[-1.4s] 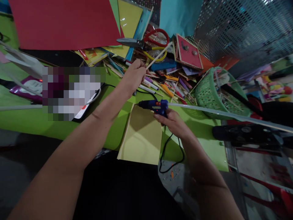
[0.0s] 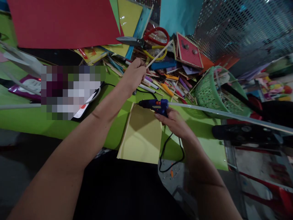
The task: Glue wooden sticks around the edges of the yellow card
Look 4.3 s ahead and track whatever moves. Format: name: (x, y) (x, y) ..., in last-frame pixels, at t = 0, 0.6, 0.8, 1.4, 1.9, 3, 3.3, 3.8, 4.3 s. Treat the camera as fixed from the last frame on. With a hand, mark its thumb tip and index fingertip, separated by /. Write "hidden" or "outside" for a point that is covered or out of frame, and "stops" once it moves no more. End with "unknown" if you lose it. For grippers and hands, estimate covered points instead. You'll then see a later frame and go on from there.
blue hot glue gun: (156, 105) (157, 106) (158, 105) (158, 106) (160, 106) (160, 106) (158, 106) (160, 106) (162, 107)
thin wooden stick: (157, 57) (155, 67) (149, 88) (137, 132) stops

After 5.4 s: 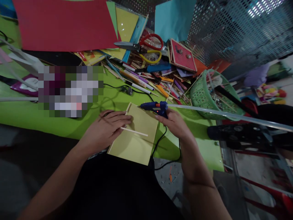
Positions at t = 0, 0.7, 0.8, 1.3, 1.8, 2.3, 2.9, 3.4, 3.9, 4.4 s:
blue hot glue gun: (157, 107) (157, 107) (157, 107) (163, 106) (159, 108) (159, 108) (159, 108) (160, 108) (160, 108) (164, 108)
right hand: (153, 115)/(153, 112) (155, 115)/(154, 113) (155, 115)/(154, 113) (159, 115)/(159, 115) (157, 114)/(156, 115) (156, 115)/(156, 115) (156, 115)/(156, 115) (157, 115)/(157, 115) (157, 115)/(159, 116) (161, 115)/(162, 117)

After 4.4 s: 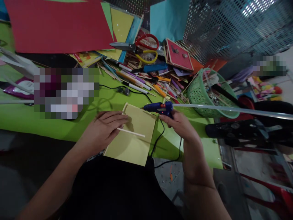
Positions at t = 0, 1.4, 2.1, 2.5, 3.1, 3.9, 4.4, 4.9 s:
thin wooden stick: (128, 131) (140, 136) (140, 136) (140, 135) (140, 136) (144, 137) stops
left hand: (119, 127)/(129, 122) (130, 129)/(139, 123) (130, 129)/(140, 123) (130, 129)/(139, 123) (130, 129)/(141, 123) (132, 130)/(142, 123) stops

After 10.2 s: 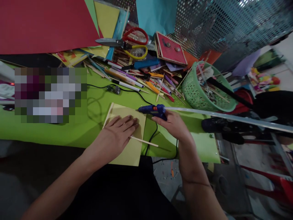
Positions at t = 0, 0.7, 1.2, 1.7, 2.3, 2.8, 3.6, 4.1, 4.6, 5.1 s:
blue hot glue gun: (155, 110) (159, 110) (158, 110) (155, 111) (155, 111) (159, 110) (161, 110) (159, 111) (156, 112) (158, 113)

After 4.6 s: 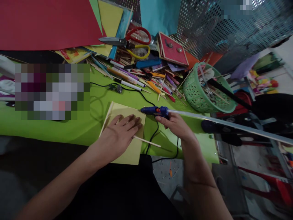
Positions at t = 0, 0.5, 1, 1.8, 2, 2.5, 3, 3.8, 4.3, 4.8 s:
blue hot glue gun: (157, 111) (160, 112) (162, 112) (164, 112) (165, 113) (162, 112) (158, 111) (185, 104) (182, 111) (180, 112)
thin wooden stick: (144, 141) (143, 140) (143, 140) (143, 140) (143, 140) (143, 140) (143, 140) (142, 136) (141, 135) (138, 118)
left hand: (132, 132)/(142, 125) (132, 132)/(142, 125) (131, 132)/(142, 125) (130, 132)/(142, 125) (129, 132)/(142, 125) (130, 132)/(142, 125) (130, 132)/(142, 126) (131, 128)/(142, 122) (130, 128)/(140, 121) (126, 117)/(127, 117)
right hand: (155, 116)/(152, 115) (156, 117)/(155, 115) (158, 117)/(157, 115) (160, 118)/(160, 117) (161, 118)/(161, 119) (159, 117)/(159, 116) (154, 116)/(154, 116) (183, 109)/(180, 110) (183, 115)/(180, 116) (181, 124)/(177, 121)

